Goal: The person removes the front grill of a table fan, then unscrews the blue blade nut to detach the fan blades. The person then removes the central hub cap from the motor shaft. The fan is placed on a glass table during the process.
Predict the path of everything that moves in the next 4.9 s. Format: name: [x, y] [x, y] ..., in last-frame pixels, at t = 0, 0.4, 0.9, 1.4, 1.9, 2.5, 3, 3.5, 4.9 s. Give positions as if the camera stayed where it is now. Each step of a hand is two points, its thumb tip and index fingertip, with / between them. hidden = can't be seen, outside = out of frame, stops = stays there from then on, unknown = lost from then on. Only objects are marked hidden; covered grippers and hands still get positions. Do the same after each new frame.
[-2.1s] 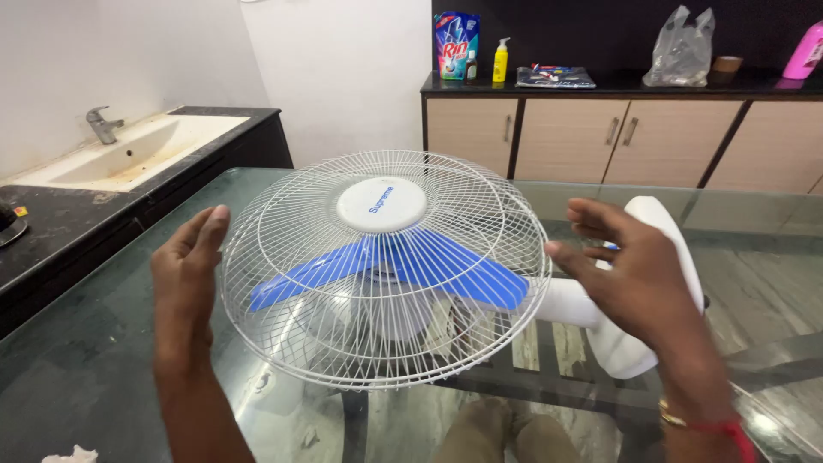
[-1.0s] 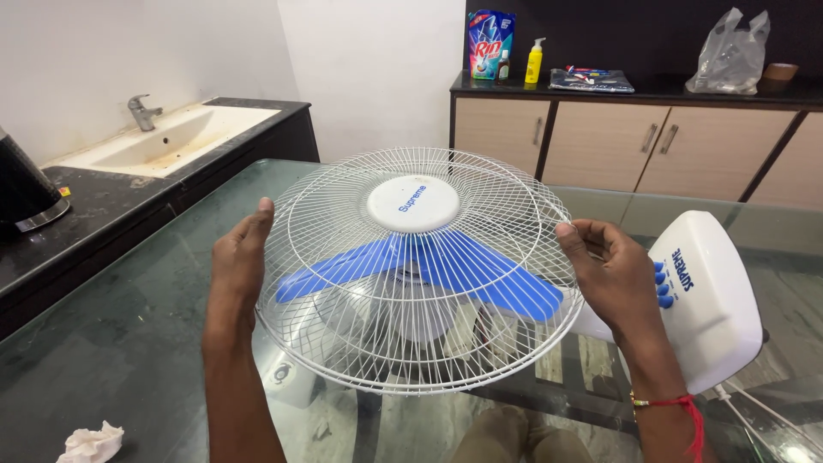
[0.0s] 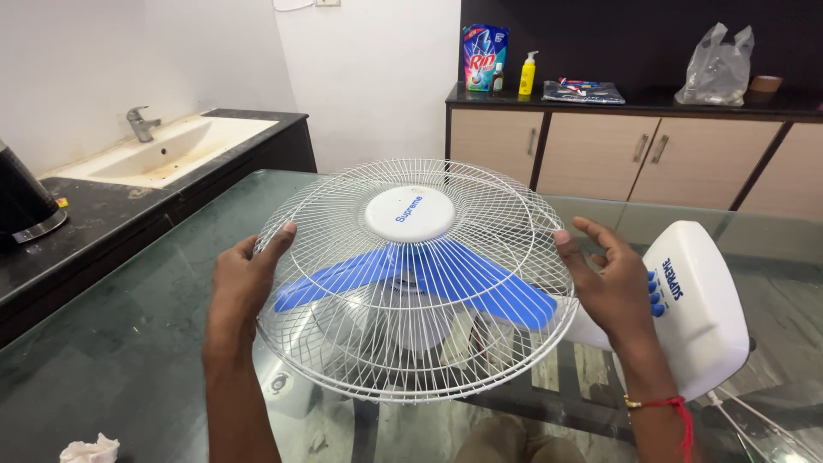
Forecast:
white wire front fan grill: [411, 260] [416, 259] [424, 256] [496, 259] [573, 273] [666, 291] outside outside outside
left hand: [292, 228]/[273, 241] [286, 224]/[274, 241] [261, 207]/[264, 217] [299, 192]/[317, 198] [366, 197]/[375, 195] [400, 203]/[424, 193] [578, 256]/[533, 212] outside/[730, 241] outside/[762, 358]
right hand: [557, 238]/[578, 225] [571, 233]/[570, 234] [603, 228]/[605, 222] [742, 236]/[717, 211] outside/[816, 245] outside outside outside outside

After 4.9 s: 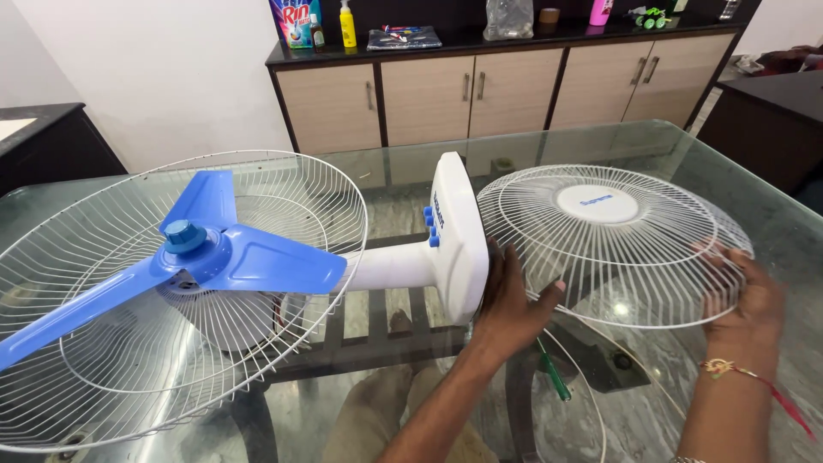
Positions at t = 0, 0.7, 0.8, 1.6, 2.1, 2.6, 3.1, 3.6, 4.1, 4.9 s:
white wire front fan grill: [608, 238] [601, 240] [605, 241] [623, 233] [613, 239] [603, 244] [586, 240] stops
left hand: [560, 287]/[504, 244] [545, 303]/[504, 260] [538, 309]/[506, 254] [577, 356]/[579, 318] [543, 333]/[527, 317] [534, 340]/[525, 297] [536, 333]/[528, 281] [557, 317]/[546, 273] [556, 293]/[555, 251] [382, 211]/[370, 182]
right hand: [736, 255]/[720, 247] [715, 254]/[720, 256] [724, 260]/[735, 271] [759, 267]/[766, 267] [709, 265]/[719, 278] [664, 265]/[714, 252] [568, 280]/[600, 236] [580, 264]/[612, 225] [559, 230]/[573, 204] [474, 268]/[480, 248]

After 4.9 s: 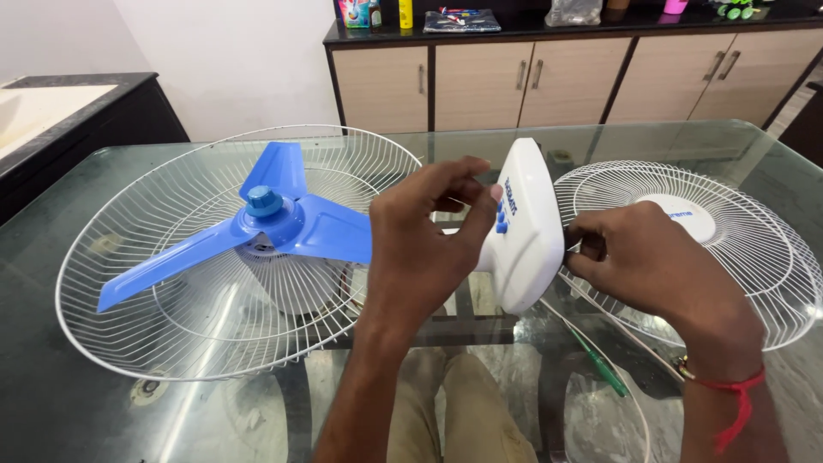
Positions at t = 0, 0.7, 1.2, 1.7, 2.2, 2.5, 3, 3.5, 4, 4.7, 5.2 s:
white table fan with blue blades: [332, 235] [332, 235] [332, 235] [332, 235] [330, 236] [329, 237] [340, 236] [335, 234] [336, 230] [336, 248] [339, 252]
left hand: [496, 194]/[487, 163] [123, 192]/[88, 171] [77, 226]/[11, 206] [91, 221]/[110, 241] [94, 227]/[111, 239] [94, 233]/[109, 240] [94, 238]/[113, 230] [113, 248]/[108, 229] [124, 252]/[98, 224] [145, 283]/[106, 246] [117, 262]/[127, 271]
right hand: [564, 262]/[569, 242] [471, 271]/[484, 240] [414, 214]/[433, 172] [410, 198]/[437, 183] [414, 199]/[411, 223] [407, 201]/[405, 214] [498, 223]/[554, 167] [509, 217]/[537, 197] [502, 205]/[525, 166] [500, 206]/[525, 162] [504, 207]/[532, 160]

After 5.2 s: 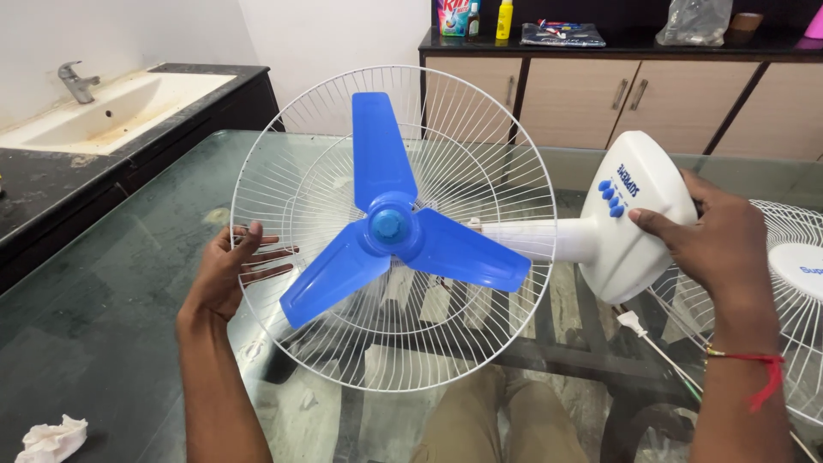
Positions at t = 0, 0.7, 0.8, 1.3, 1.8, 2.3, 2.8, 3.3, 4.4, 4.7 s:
white table fan with blue blades: [453, 242] [481, 255] [481, 255] [461, 251] stops
blue blade nut: [387, 225] [387, 225] [387, 225] [387, 225] [387, 225] [391, 238] [401, 244] stops
left hand: [260, 223]/[260, 233] [285, 247]/[264, 259] [283, 248]/[271, 261] [300, 234]/[257, 213] [409, 240]/[404, 210] [403, 253]/[393, 228] [403, 263]/[402, 233] [404, 269]/[386, 238] [409, 269]/[405, 228] [400, 260]/[394, 231]
right hand: [629, 219]/[667, 174] [675, 215]/[694, 183] [674, 214]/[701, 184] [610, 211]/[652, 169] [431, 208]/[438, 170] [429, 221]/[434, 209] [444, 280]/[446, 257] [424, 270]/[403, 204] [429, 264]/[417, 212] [431, 263]/[422, 211]

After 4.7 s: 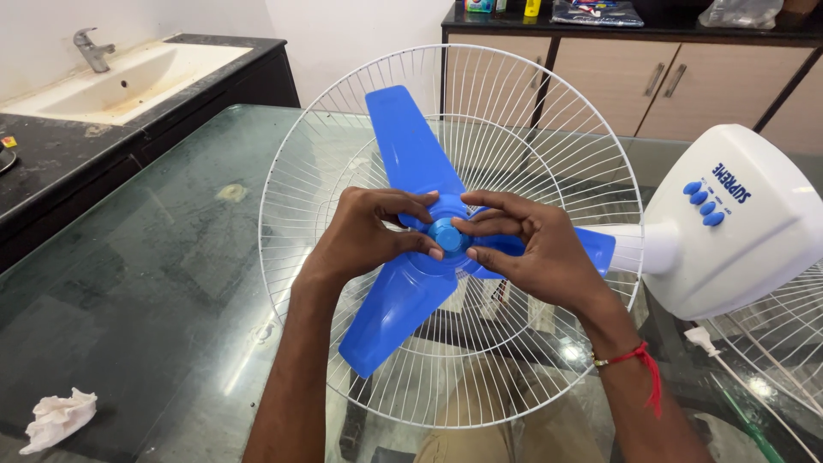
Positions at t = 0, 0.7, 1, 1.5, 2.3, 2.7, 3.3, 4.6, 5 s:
left hand: [436, 251]/[430, 218] [445, 267]/[445, 205] [433, 249]/[434, 217] [434, 261]/[419, 200] [432, 237]/[414, 218] [437, 264]/[415, 232] [439, 253]/[408, 231] [435, 245]/[401, 227] [445, 261]/[408, 235]
right hand: [471, 257]/[464, 198] [472, 265]/[446, 189] [485, 260]/[465, 185] [477, 257]/[456, 181] [488, 251]/[461, 185] [481, 251]/[456, 186] [488, 252]/[460, 200] [494, 253]/[462, 209] [482, 263]/[449, 205]

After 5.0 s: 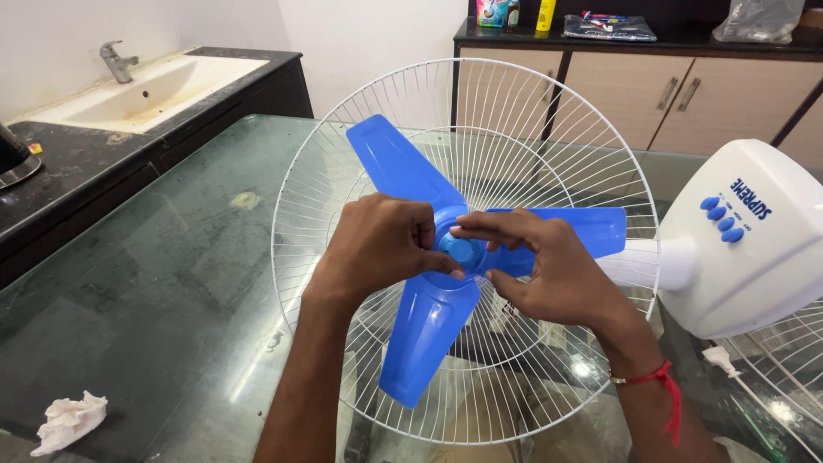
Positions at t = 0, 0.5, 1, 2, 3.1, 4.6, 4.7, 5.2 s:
left hand: [456, 277]/[420, 250] [444, 260]/[408, 239] [439, 261]/[405, 243] [436, 241]/[392, 231] [445, 254]/[408, 239] [450, 258]/[426, 231] [450, 276]/[424, 249] [455, 271]/[404, 247]
right hand: [494, 279]/[462, 221] [504, 271]/[475, 225] [500, 270]/[475, 223] [508, 278]/[479, 224] [502, 281]/[477, 219] [519, 306]/[509, 296] [514, 301]/[504, 289] [518, 311]/[507, 302]

